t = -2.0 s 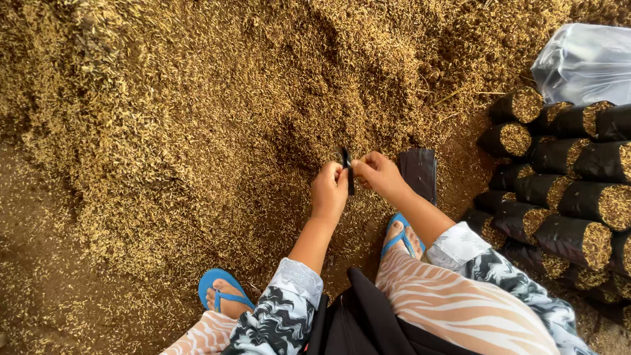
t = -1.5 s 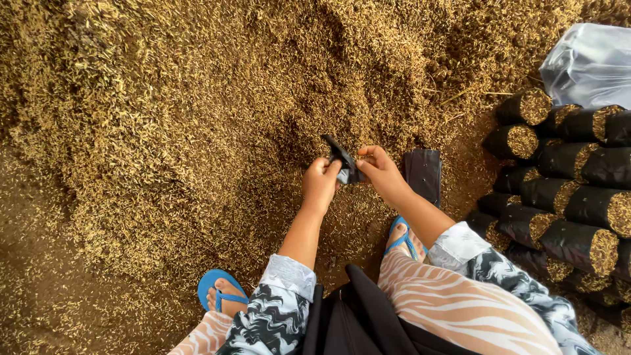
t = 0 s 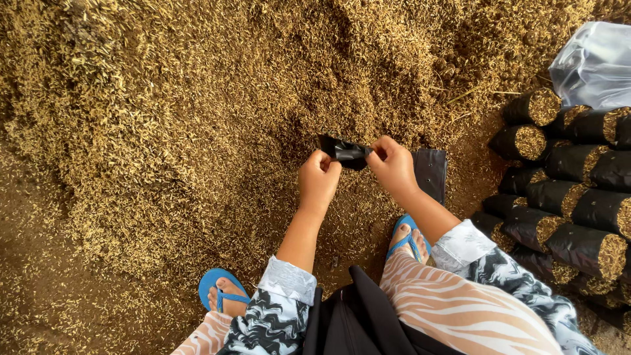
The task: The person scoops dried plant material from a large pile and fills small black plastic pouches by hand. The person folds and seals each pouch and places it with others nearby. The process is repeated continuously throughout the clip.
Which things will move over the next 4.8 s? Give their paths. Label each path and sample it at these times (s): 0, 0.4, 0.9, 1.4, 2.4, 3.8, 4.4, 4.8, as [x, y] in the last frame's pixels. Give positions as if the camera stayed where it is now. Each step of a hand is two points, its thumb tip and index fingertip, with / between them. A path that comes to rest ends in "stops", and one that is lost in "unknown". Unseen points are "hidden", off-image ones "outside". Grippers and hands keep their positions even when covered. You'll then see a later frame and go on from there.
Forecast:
small black plastic pouch: [345, 153] [354, 155] [356, 158] [353, 162] [347, 166] [346, 156] [348, 163] [357, 166]
left hand: [336, 165]/[333, 169] [348, 170]/[343, 171] [341, 176]/[332, 167] [337, 168]/[331, 152] [324, 165]/[324, 171] [326, 171]/[323, 173] [330, 169]/[327, 167] [335, 167]/[332, 160]
right hand: [370, 155]/[373, 155] [365, 160]/[367, 144] [379, 157]/[380, 143] [374, 157]/[372, 147] [370, 159]/[364, 159] [352, 165]/[362, 165] [355, 157]/[352, 160] [361, 156]/[352, 163]

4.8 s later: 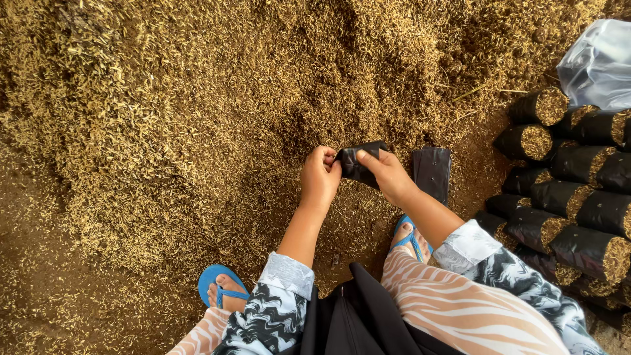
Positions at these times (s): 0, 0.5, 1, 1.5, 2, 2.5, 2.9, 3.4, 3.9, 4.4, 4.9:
small black plastic pouch: [359, 163] [360, 153] [346, 163] [351, 170] [345, 161] [296, 164] [286, 167] [289, 165] [314, 167] stops
left hand: [337, 164]/[334, 156] [326, 162]/[329, 158] [326, 154]/[321, 162] [333, 156]/[332, 159] [352, 186]/[348, 157] [279, 154]/[277, 154] [269, 159]/[267, 159] [273, 159]/[270, 161] [303, 160]/[298, 165] [308, 159]/[304, 159] [302, 166]/[297, 162]
right hand: [363, 152]/[354, 160] [351, 171]/[360, 175] [340, 194]/[341, 174] [370, 152]/[355, 157] [359, 155]/[345, 160] [334, 201]/[309, 189] [344, 138]/[319, 129] [322, 191]/[307, 171] [349, 136]/[342, 121] [324, 146]/[322, 141] [323, 170]/[329, 149]

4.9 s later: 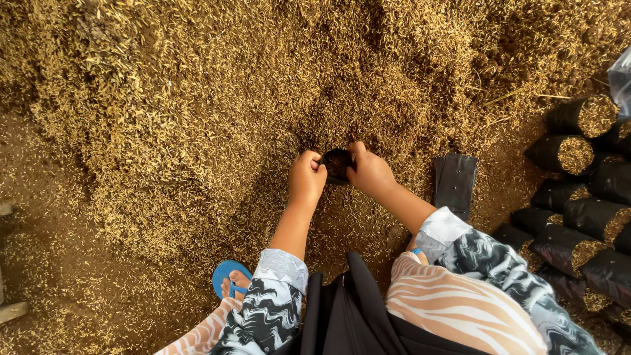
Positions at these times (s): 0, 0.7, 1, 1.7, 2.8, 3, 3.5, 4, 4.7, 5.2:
left hand: [323, 166]/[318, 161] [324, 170]/[309, 157] [323, 156]/[316, 151] [319, 154]/[316, 158] [319, 162]/[316, 165] [319, 161]/[316, 163] [316, 163]/[316, 165] [320, 167]/[315, 170] [320, 158]/[316, 158] [321, 173]/[314, 173]
right hand: [344, 170]/[351, 150] [370, 151]/[371, 131] [363, 133]/[362, 123] [343, 154]/[350, 139] [348, 145]/[343, 136] [339, 163]/[327, 151] [345, 186]/[327, 171] [349, 185]/[330, 177] [353, 164]/[359, 157] [354, 165]/[355, 150]

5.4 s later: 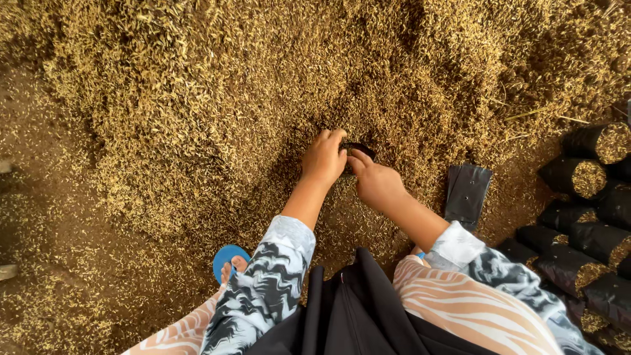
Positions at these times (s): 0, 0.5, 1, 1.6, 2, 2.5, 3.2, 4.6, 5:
small black plastic pouch: [356, 155] [353, 160] [370, 156] [353, 159] [351, 160] [348, 161] stops
left hand: [344, 150]/[342, 143] [341, 148]/[341, 148] [373, 154]/[364, 129] [344, 165]/[336, 192] [352, 174]/[355, 184] [336, 167]/[332, 179] [340, 176]/[333, 186] [345, 177]/[337, 184] [346, 173]/[343, 190]
right hand: [365, 182]/[355, 158] [362, 182]/[347, 160] [382, 154]/[392, 129] [383, 140]/[382, 137] [368, 144]/[361, 143] [368, 161]/[373, 155] [363, 135]/[351, 121] [364, 189]/[343, 164] [372, 173]/[374, 144]

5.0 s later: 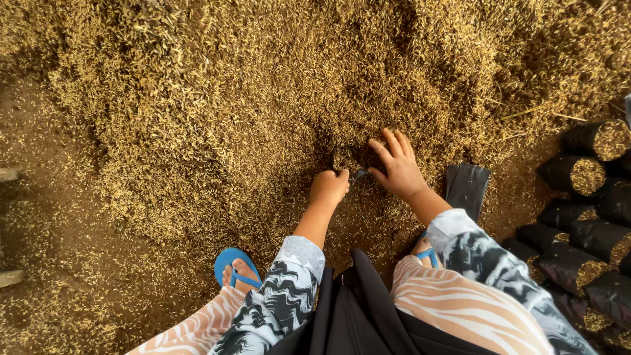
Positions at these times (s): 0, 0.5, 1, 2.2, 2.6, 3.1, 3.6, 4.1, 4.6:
left hand: [346, 171]/[344, 189] [343, 172]/[350, 189] [344, 177]/[346, 194] [341, 169]/[332, 185] [342, 169]/[332, 181] [336, 167]/[333, 173] [335, 167]/[331, 173] [343, 152]/[338, 148] [346, 163]/[332, 161]
right hand: [371, 170]/[373, 141] [380, 151]/[381, 149] [360, 168]/[349, 156] [374, 174]/[386, 149] [380, 156]/[382, 151] [362, 164]/[353, 153] [355, 191]/[344, 161] [353, 152]/[355, 141] [360, 165]/[374, 151]

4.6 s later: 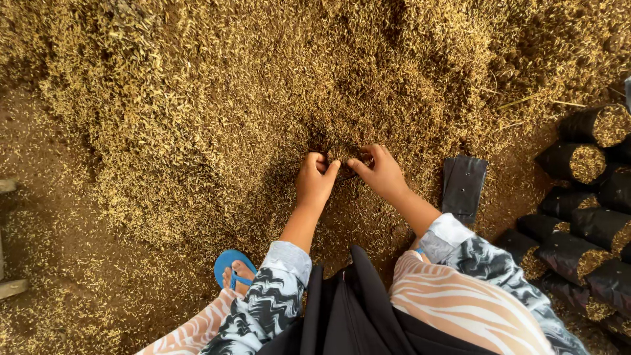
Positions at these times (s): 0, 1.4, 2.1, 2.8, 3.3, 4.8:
left hand: [337, 164]/[323, 162] [333, 171]/[325, 178] [330, 173]/[326, 177] [332, 154]/[326, 149] [327, 161]/[319, 172] [345, 172]/[339, 176]
right hand: [351, 165]/[365, 151] [375, 149]/[378, 148] [344, 182]/[336, 161] [339, 181]/[342, 150] [389, 171]/[395, 161] [351, 188]/[353, 150]

